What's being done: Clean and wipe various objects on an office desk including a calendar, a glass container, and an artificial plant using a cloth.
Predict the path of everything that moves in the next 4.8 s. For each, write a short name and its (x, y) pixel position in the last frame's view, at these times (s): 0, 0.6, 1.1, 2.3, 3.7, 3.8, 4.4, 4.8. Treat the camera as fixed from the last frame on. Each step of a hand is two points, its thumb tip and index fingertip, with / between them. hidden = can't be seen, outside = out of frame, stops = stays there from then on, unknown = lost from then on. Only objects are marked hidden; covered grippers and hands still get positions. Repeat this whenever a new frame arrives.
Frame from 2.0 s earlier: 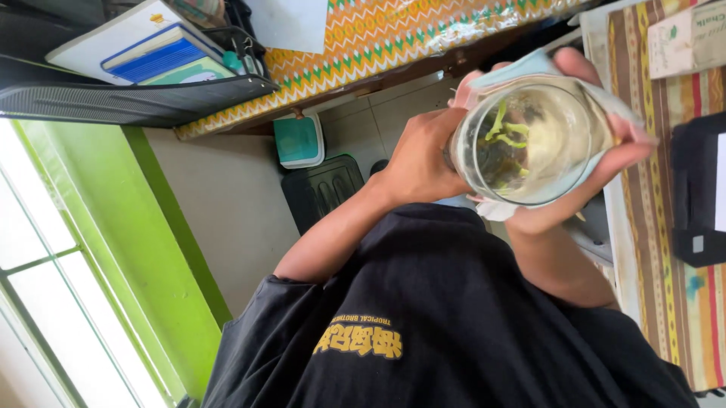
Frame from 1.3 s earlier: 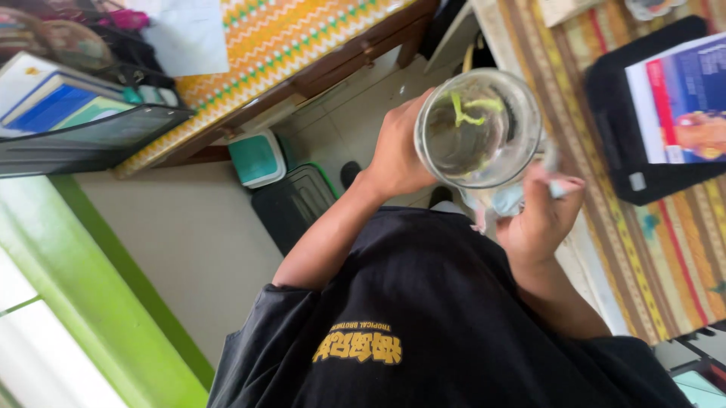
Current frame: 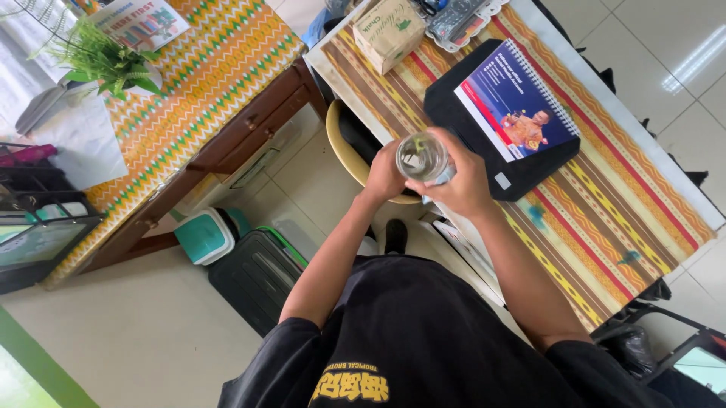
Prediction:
clear glass vase with green stems: (422, 159) (416, 79) (420, 71) (427, 71) stops
pale blue and pink cloth: (440, 179) (416, 103) (417, 98) (327, 169) (262, 50) (261, 46) (212, 48) (135, 57)
artificial fern in white pot: (116, 63) (116, 63) (116, 63) (116, 63) (120, 56) (124, 55) (84, 53) (30, 71)
left hand: (420, 171)/(418, 141) (338, 188)/(326, 165) (319, 193)/(309, 178) (334, 191)/(331, 181) (165, 87)/(143, 82) (167, 88)/(141, 80) (141, 87)/(123, 77) (116, 121)/(94, 102)
right hand: (406, 185)/(428, 131) (397, 93)/(422, 50) (399, 85)/(426, 44) (331, 144)/(332, 150) (267, 18)/(266, 28) (264, 13)/(264, 24) (216, 12)/(218, 17) (151, 68)/(146, 56)

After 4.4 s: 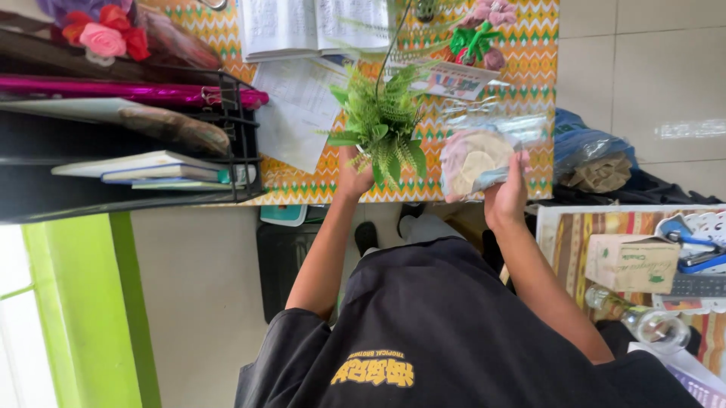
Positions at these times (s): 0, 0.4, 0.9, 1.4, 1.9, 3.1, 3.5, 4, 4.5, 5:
pale blue and pink cloth: (476, 164) (438, 188) (383, 318) (416, 346) (436, 369) (406, 389) (408, 370) (388, 378) (395, 376) (384, 377)
artificial fern in white pot: (380, 122) (356, 178) (332, 262) (364, 331) (414, 375) (400, 318) (382, 339) (357, 370) (355, 360) (354, 341)
left hand: (384, 151)/(373, 125) (366, 217)/(360, 188) (293, 231)/(338, 238) (343, 310)/(337, 270) (408, 379)/(403, 317) (384, 316)/(384, 294) (380, 342)/(379, 307) (378, 365)/(375, 325) (362, 362)/(374, 310) (356, 351)/(363, 283)
right hand: (518, 155)/(506, 141) (448, 215)/(446, 190) (373, 348)/(388, 295) (387, 307)/(418, 294) (430, 343)/(449, 340) (422, 367)/(434, 357) (440, 348)/(427, 340) (416, 355)/(416, 346) (420, 353)/(409, 354) (414, 362)/(402, 362)

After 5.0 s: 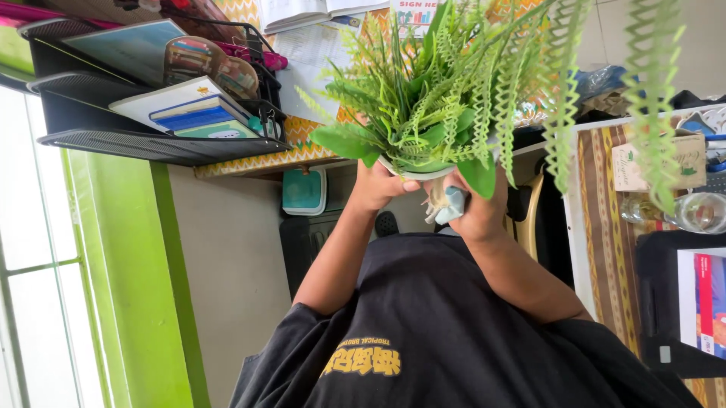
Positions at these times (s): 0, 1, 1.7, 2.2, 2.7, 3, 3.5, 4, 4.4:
pale blue and pink cloth: (447, 201) (457, 187) (488, 165) (425, 191) (469, 129) (486, 120) (487, 114) (491, 117) (495, 90)
artificial fern in white pot: (422, 119) (412, 104) (425, 114) (431, 107) (437, 77) (441, 81) (426, 83) (439, 84) (442, 92)
left hand: (416, 184)/(413, 132) (339, 143)/(406, 96) (362, 135)/(416, 112) (395, 173)/(406, 112) (436, 145)/(413, 100) (435, 159)/(413, 110) (442, 144)/(423, 121) (444, 139)/(430, 116) (459, 143)/(420, 87)
right hand: (473, 174)/(462, 178) (504, 154)/(546, 130) (521, 145)/(525, 116) (437, 175)/(451, 156) (414, 143)/(438, 83) (442, 150)/(447, 89) (468, 139)/(459, 107) (466, 153)/(456, 128) (466, 141)/(454, 124)

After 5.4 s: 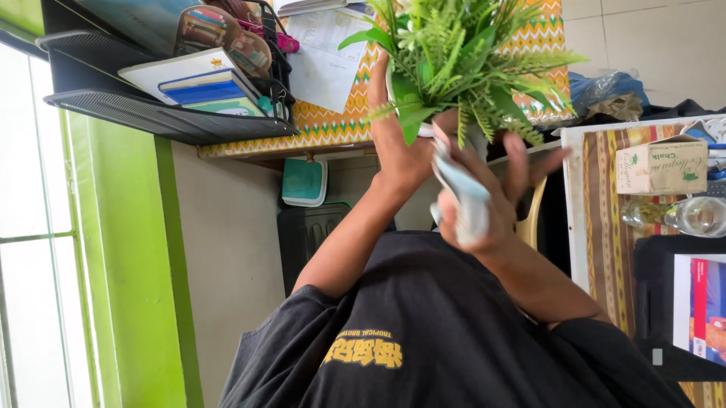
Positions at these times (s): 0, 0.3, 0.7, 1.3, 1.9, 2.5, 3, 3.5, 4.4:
pale blue and pink cloth: (463, 190) (438, 171) (425, 167) (490, 196) (440, 191) (425, 192) (429, 179) (441, 165) (496, 114)
artificial fern in white pot: (451, 70) (442, 70) (452, 71) (480, 89) (440, 109) (433, 127) (440, 115) (429, 76) (447, 98)
left hand: (455, 110)/(398, 62) (432, 107)/(378, 61) (442, 111)/(380, 64) (491, 146)/(458, 86) (447, 142)/(403, 91) (442, 162)/(405, 111) (449, 148)/(417, 97) (450, 116)/(415, 67) (452, 144)/(447, 115)
right hand: (443, 189)/(454, 152) (431, 180)/(439, 143) (420, 180)/(426, 144) (554, 180)/(523, 134) (472, 141)/(447, 136) (446, 141)/(424, 137) (458, 125)/(432, 120) (465, 140)/(464, 122) (446, 132)/(460, 106)

